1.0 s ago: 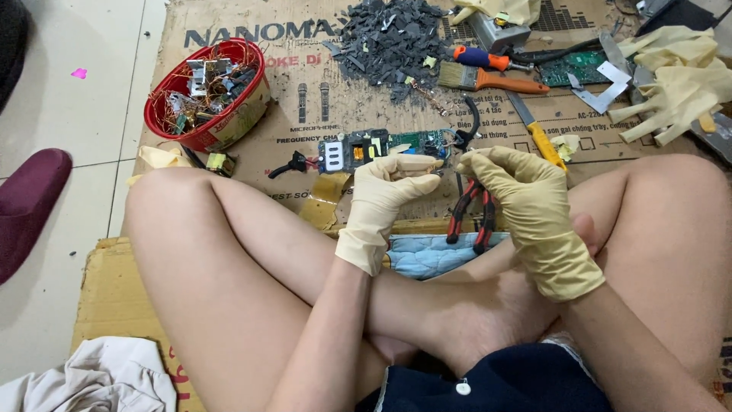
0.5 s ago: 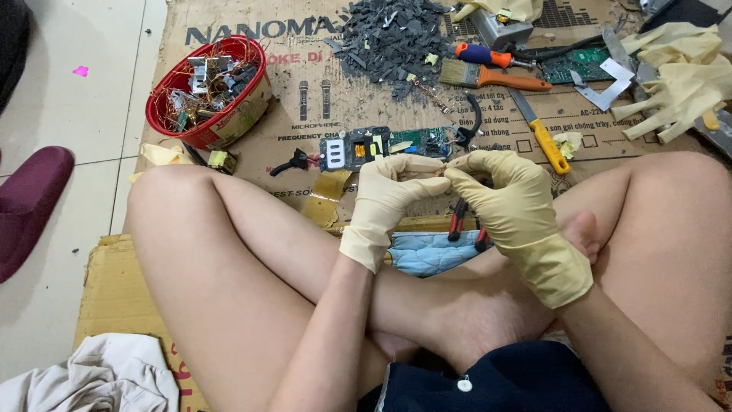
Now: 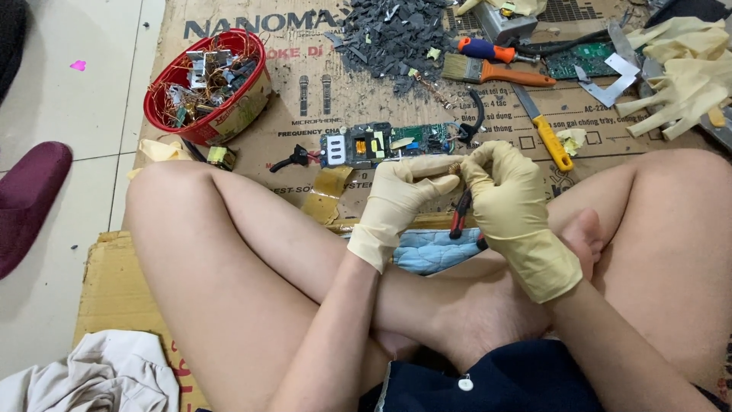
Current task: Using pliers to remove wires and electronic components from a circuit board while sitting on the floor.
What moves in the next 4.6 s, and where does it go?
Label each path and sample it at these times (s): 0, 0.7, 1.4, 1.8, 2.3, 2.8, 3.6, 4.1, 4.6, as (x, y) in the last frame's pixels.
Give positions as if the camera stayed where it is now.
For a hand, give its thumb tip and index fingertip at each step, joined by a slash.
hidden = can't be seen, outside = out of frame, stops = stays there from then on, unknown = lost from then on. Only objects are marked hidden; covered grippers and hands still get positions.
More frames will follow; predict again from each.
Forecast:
small black coil with copper wire: (460, 168) (462, 165) (458, 166) (459, 173) (447, 158) (452, 165) (461, 173) (471, 182) (472, 193)
left hand: (465, 184)/(457, 156) (465, 174)/(456, 149) (450, 171)/(456, 159) (454, 168)/(458, 164) (442, 158)/(446, 145) (453, 164)/(460, 148) (468, 176)/(473, 160) (470, 185)/(473, 168) (466, 191)/(472, 178)
right hand: (460, 166)/(464, 169) (465, 161)/(463, 171) (465, 158)/(465, 164) (469, 158)/(464, 170) (483, 158)/(487, 161) (467, 167)/(480, 161) (472, 190)/(477, 177) (487, 190)/(484, 180) (481, 201)/(480, 192)

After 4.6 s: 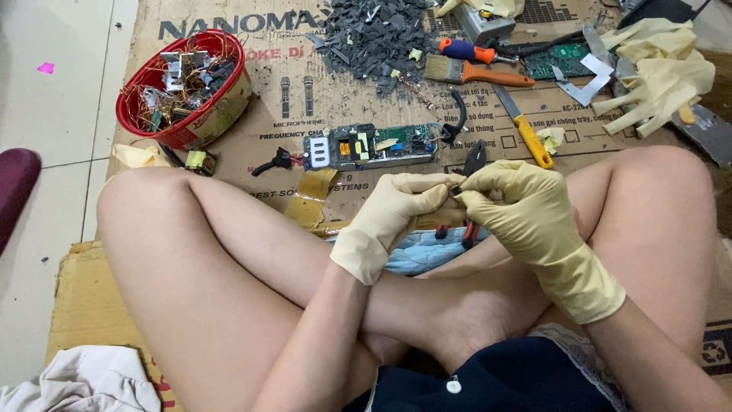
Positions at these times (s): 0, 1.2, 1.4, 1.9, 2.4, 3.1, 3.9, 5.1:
small black coil with copper wire: (454, 190) (460, 181) (455, 175) (451, 170) (442, 162) (452, 169) (459, 186) (447, 169)
left hand: (448, 188)/(453, 176) (448, 184)/(450, 171) (441, 176)/(447, 162) (439, 170)/(445, 157) (433, 162)/(441, 151) (447, 179)/(451, 166) (453, 188)/(455, 174) (462, 185)/(455, 152)
right hand: (463, 198)/(462, 189) (470, 196)/(477, 190) (470, 185)/(480, 186) (489, 179)/(491, 147) (483, 167)/(489, 166) (462, 169)/(459, 169) (461, 193)/(456, 188) (463, 168)/(462, 168)

